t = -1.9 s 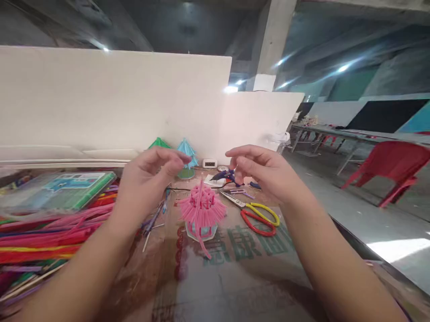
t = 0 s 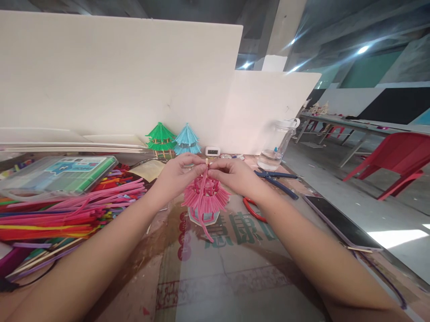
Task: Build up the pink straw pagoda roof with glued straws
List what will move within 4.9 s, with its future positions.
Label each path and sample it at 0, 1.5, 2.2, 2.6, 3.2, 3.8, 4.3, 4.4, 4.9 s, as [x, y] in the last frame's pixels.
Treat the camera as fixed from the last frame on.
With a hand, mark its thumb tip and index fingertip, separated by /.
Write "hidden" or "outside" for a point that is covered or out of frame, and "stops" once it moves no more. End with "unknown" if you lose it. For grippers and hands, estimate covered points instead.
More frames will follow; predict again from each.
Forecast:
left hand: [207, 166]/[207, 169] [206, 185]/[212, 165] [206, 184]/[212, 174] [208, 168]/[209, 172] [204, 179]/[208, 167] [201, 184]/[208, 174] [202, 186]/[207, 178] [202, 186]/[207, 180] [206, 186]/[208, 180]
right hand: [208, 172]/[207, 180] [209, 186]/[211, 187] [208, 187]/[210, 187] [207, 187]/[209, 187] [207, 187]/[209, 186] [209, 185]/[213, 187] stops

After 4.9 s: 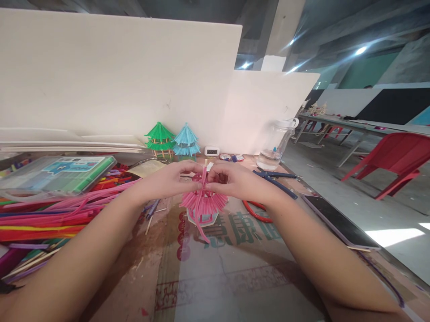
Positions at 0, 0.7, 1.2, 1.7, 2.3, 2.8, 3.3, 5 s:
pink straw pagoda: [204, 200] [203, 200] [203, 200] [203, 200] [196, 186] [197, 187] [200, 188] [201, 187]
red and yellow scissors: [254, 209] [254, 209] [254, 209] [253, 195] [253, 187] [257, 190] [252, 195] [243, 194]
long pink straw: [198, 210] [196, 210] [195, 213] [194, 213] [195, 199] [198, 199] [200, 199] [198, 212]
left hand: [205, 186]/[208, 180] [206, 177]/[208, 176] [196, 175]/[201, 167] [196, 192]/[210, 179] [196, 180]/[198, 170] [199, 179]/[201, 170] [202, 179]/[204, 171] [203, 193]/[193, 203]
right hand: [207, 186]/[212, 189] [205, 187]/[210, 190] [218, 171]/[219, 172] unknown

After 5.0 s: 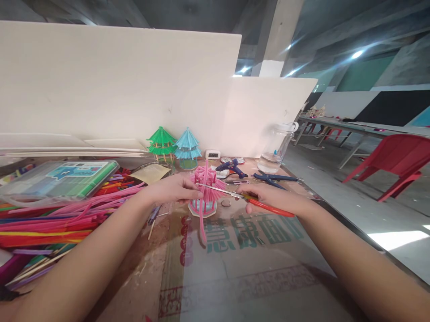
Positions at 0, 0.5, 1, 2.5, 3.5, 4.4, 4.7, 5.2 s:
red and yellow scissors: [246, 198] [246, 199] [246, 199] [256, 199] stops
long pink straw: [202, 216] [203, 214] [196, 218] [207, 192] [206, 187] [211, 183] [248, 170] [237, 181]
left hand: [206, 197]/[196, 207] [206, 198]/[198, 206] [202, 197]/[188, 205] [210, 173]/[205, 177] [207, 180]/[206, 183] [204, 172]/[204, 175] [178, 162]/[181, 149] [191, 176]/[189, 169]
right hand: [242, 208]/[239, 204] [239, 208]/[237, 206] [241, 207]/[239, 208] [204, 186]/[204, 196] [211, 191]/[213, 200] [222, 185]/[218, 192] [238, 165]/[238, 167] [230, 171]/[228, 171]

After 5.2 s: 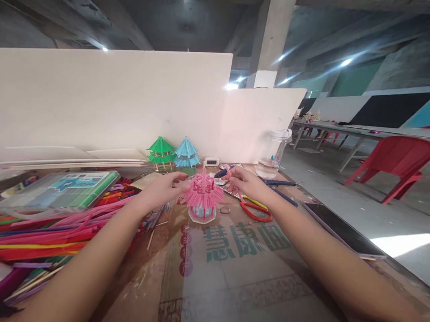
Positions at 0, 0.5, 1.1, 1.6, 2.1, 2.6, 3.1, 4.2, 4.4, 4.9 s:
pink straw pagoda: [203, 197] [203, 199] [204, 200] [204, 202] [204, 202] [205, 203] [205, 203] [203, 207] stops
long pink straw: [235, 188] [232, 192] [226, 185] [220, 199] [226, 226] [234, 204] [229, 193] [226, 201] [226, 194] [221, 170]
left hand: [191, 184]/[188, 177] [196, 191]/[199, 185] [192, 172]/[194, 171] [204, 180]/[203, 188] [206, 190]/[204, 200] [204, 183]/[202, 192] [209, 195]/[200, 172] [197, 175]/[198, 176] [201, 179]/[197, 175] [201, 182]/[202, 173]
right hand: [228, 179]/[227, 178] [222, 187]/[226, 186] [221, 180]/[225, 189] [216, 191]/[215, 197] [211, 198]/[214, 208] [216, 196]/[218, 203] [219, 183]/[221, 187] [215, 187]/[224, 198] [220, 181]/[221, 188] [210, 180]/[210, 176]

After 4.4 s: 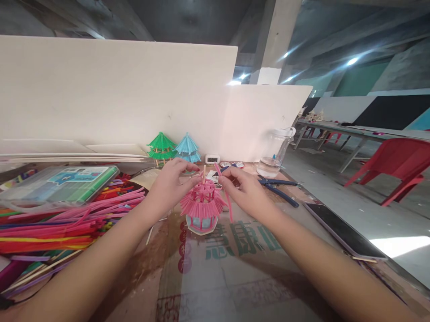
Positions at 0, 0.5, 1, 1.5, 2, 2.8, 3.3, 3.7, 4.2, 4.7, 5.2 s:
pink straw pagoda: [203, 205] [203, 205] [202, 206] [202, 205] [202, 205] [202, 205] [203, 205] [203, 205] [206, 204] [200, 207] [199, 219]
red and yellow scissors: [249, 202] [249, 202] [249, 202] [249, 202] [249, 202] [249, 202] [249, 202] [249, 202] [246, 199] [254, 175] [236, 187]
long pink straw: [226, 192] [222, 167] [224, 161] [240, 148] [204, 177] [182, 198] [198, 181] hidden hidden hidden hidden
left hand: [201, 176]/[198, 172] [201, 179]/[203, 170] [204, 179]/[203, 171] [199, 173]/[197, 174] [205, 175]/[205, 181] [185, 161]/[186, 175] [205, 184]/[197, 184] [198, 179]/[191, 188] [200, 194]/[197, 189] [199, 190]/[197, 194] [196, 197]/[196, 199]
right hand: [221, 178]/[222, 185] [211, 177]/[210, 173] [215, 167]/[219, 174] [233, 151]/[233, 166] [206, 182]/[207, 196] [220, 179]/[224, 188] [227, 173]/[226, 177] [250, 195]/[242, 186] [258, 205]/[243, 192] [255, 183]/[256, 170] [241, 199]/[241, 182]

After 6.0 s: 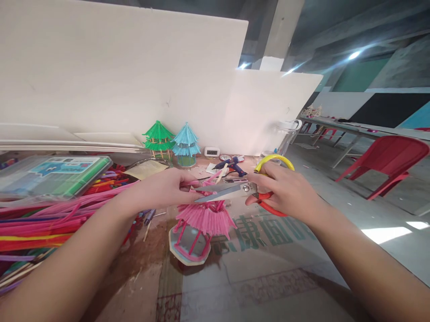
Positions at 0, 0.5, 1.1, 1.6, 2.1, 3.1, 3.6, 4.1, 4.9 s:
pink straw pagoda: [201, 222] [201, 222] [196, 208] [198, 210] [198, 210] [203, 199] [203, 199] [201, 191] [211, 194]
red and yellow scissors: [253, 188] [255, 189] [258, 184] [261, 181] [261, 183] [248, 192] [248, 193] [257, 182] [270, 173]
left hand: [198, 197]/[191, 201] [200, 200]/[189, 203] [194, 188]/[176, 190] [198, 189]/[187, 192] [201, 189]/[187, 194] [196, 185]/[187, 190] [197, 185]/[196, 187] [193, 180]/[179, 181] [202, 178]/[190, 181]
right hand: [245, 198]/[246, 181] [249, 194]/[245, 182] [245, 197]/[247, 177] [246, 191]/[248, 173] [247, 191]/[247, 175] [243, 194]/[238, 181] [242, 195]/[237, 186] [247, 184]/[244, 177] [246, 186]/[247, 173]

